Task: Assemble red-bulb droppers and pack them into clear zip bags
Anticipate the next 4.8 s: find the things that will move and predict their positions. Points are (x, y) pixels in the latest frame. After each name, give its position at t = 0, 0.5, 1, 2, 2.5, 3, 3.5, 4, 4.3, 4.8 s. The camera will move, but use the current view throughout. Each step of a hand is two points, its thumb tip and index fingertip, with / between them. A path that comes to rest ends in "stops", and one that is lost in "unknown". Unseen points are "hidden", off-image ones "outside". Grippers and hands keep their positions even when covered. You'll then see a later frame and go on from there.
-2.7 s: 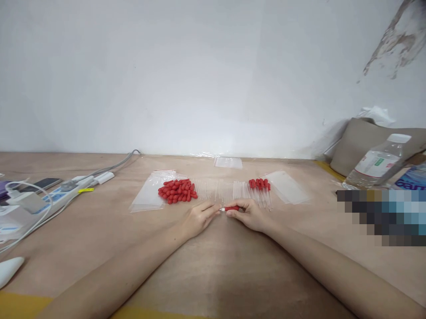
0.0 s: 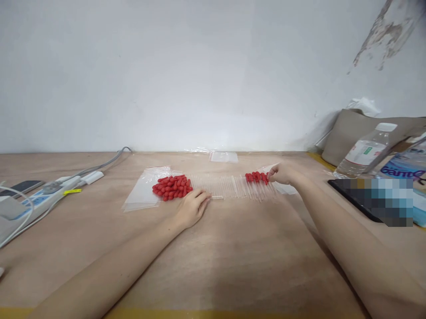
clear glass dropper tube: (214, 197) (214, 197) (200, 181) hidden hidden hidden hidden hidden hidden hidden
red rubber bulb: hidden hidden hidden (184, 179) (197, 175) (213, 209) (213, 201) (217, 206) (218, 210) (217, 210)
clear glass dropper tube: hidden hidden hidden hidden (234, 185) (226, 204) (229, 203) (228, 205) (228, 207) (228, 209)
left hand: (207, 199)/(213, 198) (208, 199)/(212, 198) (196, 184)/(198, 182) (188, 184)/(181, 184) (195, 177)/(195, 180) (214, 209)/(218, 208) (214, 202)/(217, 201) (219, 206)/(223, 206) (220, 210)/(223, 212) (221, 213)/(222, 213)
right hand: (272, 181)/(269, 181) (269, 185)/(272, 185) (267, 191)/(272, 188) (267, 182)/(271, 186) (237, 186)/(232, 185) (232, 207)/(230, 206) (234, 206)/(231, 205) (233, 207)/(228, 206) (233, 207)/(230, 208) (231, 209)/(234, 215)

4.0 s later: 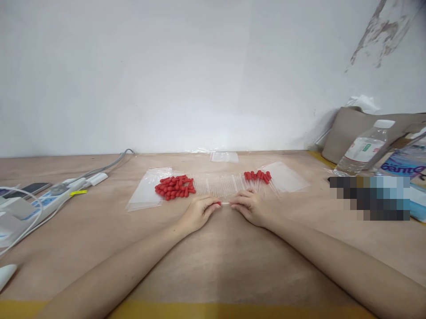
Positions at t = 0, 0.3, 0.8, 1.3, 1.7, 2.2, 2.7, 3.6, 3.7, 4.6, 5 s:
red rubber bulb: (218, 204) (218, 208) (216, 208) (223, 192) (269, 174) stops
clear glass dropper tube: (229, 204) (229, 205) (229, 207) (238, 195) (276, 181) hidden hidden hidden hidden hidden hidden
red rubber bulb: hidden hidden hidden hidden hidden hidden hidden hidden (200, 196) (210, 194) (211, 196)
left hand: (220, 204)/(224, 204) (221, 208)/(224, 210) (222, 211)/(223, 212) (216, 204)/(215, 189) (200, 194)/(198, 187) (198, 191)/(194, 187) (195, 191)/(194, 190) (203, 196)/(207, 193) (205, 196)/(206, 196) (209, 196)/(214, 195) (211, 199)/(216, 196)
right hand: (234, 205)/(229, 205) (234, 205)/(231, 206) (231, 207)/(235, 213) (240, 195)/(239, 199) (270, 178)/(274, 175) (264, 189)/(270, 193) unknown

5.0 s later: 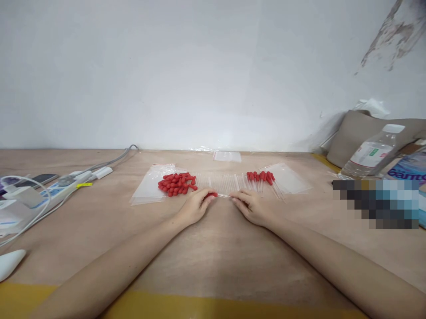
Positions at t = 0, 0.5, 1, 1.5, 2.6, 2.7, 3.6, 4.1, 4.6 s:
red rubber bulb: (213, 194) (217, 203) (218, 205) (217, 205) (213, 204) (213, 204) (268, 172) stops
clear glass dropper tube: (228, 196) (230, 202) (230, 205) (229, 205) (228, 204) (228, 204) (275, 181) hidden hidden
left hand: (214, 197)/(218, 195) (219, 204)/(222, 206) (220, 208)/(222, 208) (220, 208)/(221, 207) (221, 206)/(221, 206) (221, 206)/(221, 206) (207, 198)/(203, 192) (206, 197)/(202, 194) (207, 198)/(200, 196)
right hand: (235, 200)/(228, 198) (236, 201)/(231, 203) (234, 206)/(240, 213) (229, 206)/(234, 216) (230, 203)/(232, 210) (229, 202)/(234, 211) (267, 179)/(271, 177) (267, 182)/(266, 184) (261, 190)/(264, 196)

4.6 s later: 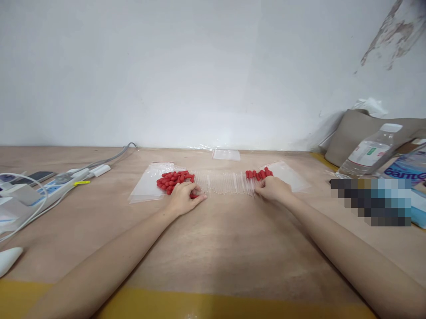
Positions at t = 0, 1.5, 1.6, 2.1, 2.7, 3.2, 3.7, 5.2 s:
red rubber bulb: hidden (213, 197) (212, 199) (215, 204) (216, 201) (218, 201) (217, 201) (255, 175)
clear glass dropper tube: (254, 186) (227, 199) (228, 200) (228, 202) (226, 201) (227, 200) (228, 201) (261, 184)
left hand: (205, 196)/(199, 194) (216, 200)/(220, 194) (217, 200)/(220, 192) (218, 206)/(220, 203) (219, 203)/(220, 200) (220, 203)/(223, 198) (220, 203)/(223, 201) (210, 197)/(212, 189)
right hand: (259, 188)/(263, 194) (231, 201)/(228, 200) (231, 202)/(228, 201) (233, 201)/(229, 201) (233, 204)/(224, 204) (232, 203)/(223, 203) (232, 203)/(225, 203) (257, 183)/(255, 185)

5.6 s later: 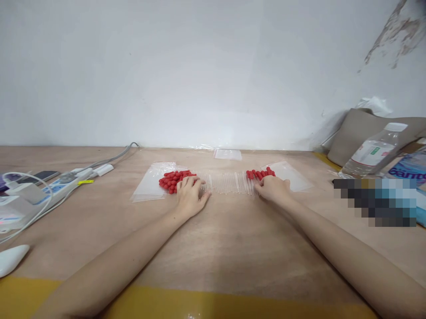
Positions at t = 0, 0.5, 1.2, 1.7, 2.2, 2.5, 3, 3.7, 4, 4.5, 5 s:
red rubber bulb: hidden (194, 185) (214, 191) (211, 192) (215, 194) (217, 196) (219, 199) (218, 199) (219, 199) (221, 201) (259, 171)
clear glass dropper tube: hidden hidden (227, 194) (230, 191) (228, 195) (229, 197) (230, 199) (229, 199) (230, 200) (231, 202) (268, 179)
left hand: (210, 192)/(206, 184) (199, 186)/(196, 184) (210, 192)/(216, 190) (215, 194)/(215, 188) (218, 196)/(220, 194) (219, 199)/(222, 197) (222, 201)/(225, 200) (222, 201)/(223, 196) (222, 202)/(223, 199) (223, 202)/(225, 201) (206, 191)/(207, 185)
right hand: (261, 185)/(263, 192) (261, 181)/(267, 189) (239, 196)/(232, 195) (238, 194)/(231, 190) (234, 197)/(229, 193) (233, 198)/(230, 197) (234, 198)/(229, 198) (234, 201)/(227, 199) (234, 202)/(226, 201) (230, 203)/(223, 202) (266, 174)/(265, 175)

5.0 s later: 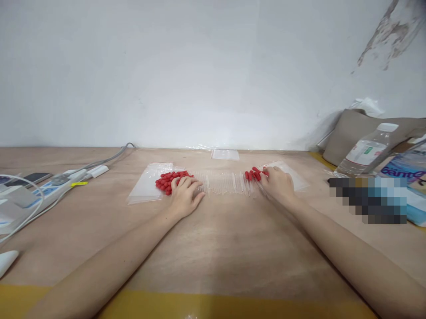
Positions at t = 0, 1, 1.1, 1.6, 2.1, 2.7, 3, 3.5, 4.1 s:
left hand: (203, 192)/(204, 185) (193, 180)/(191, 177) (193, 179)/(191, 177) (189, 179)/(189, 177) (207, 201)/(213, 198) (213, 200)/(214, 201) (215, 200)/(218, 201) (216, 201)/(219, 201) (220, 208)/(220, 211)
right hand: (263, 174)/(262, 175) (257, 187)/(259, 193) (257, 187)/(258, 191) (258, 181)/(264, 192) (237, 203)/(240, 204) (235, 197)/(236, 200) (233, 198)/(228, 198) (232, 201)/(227, 202) (232, 204)/(225, 205)

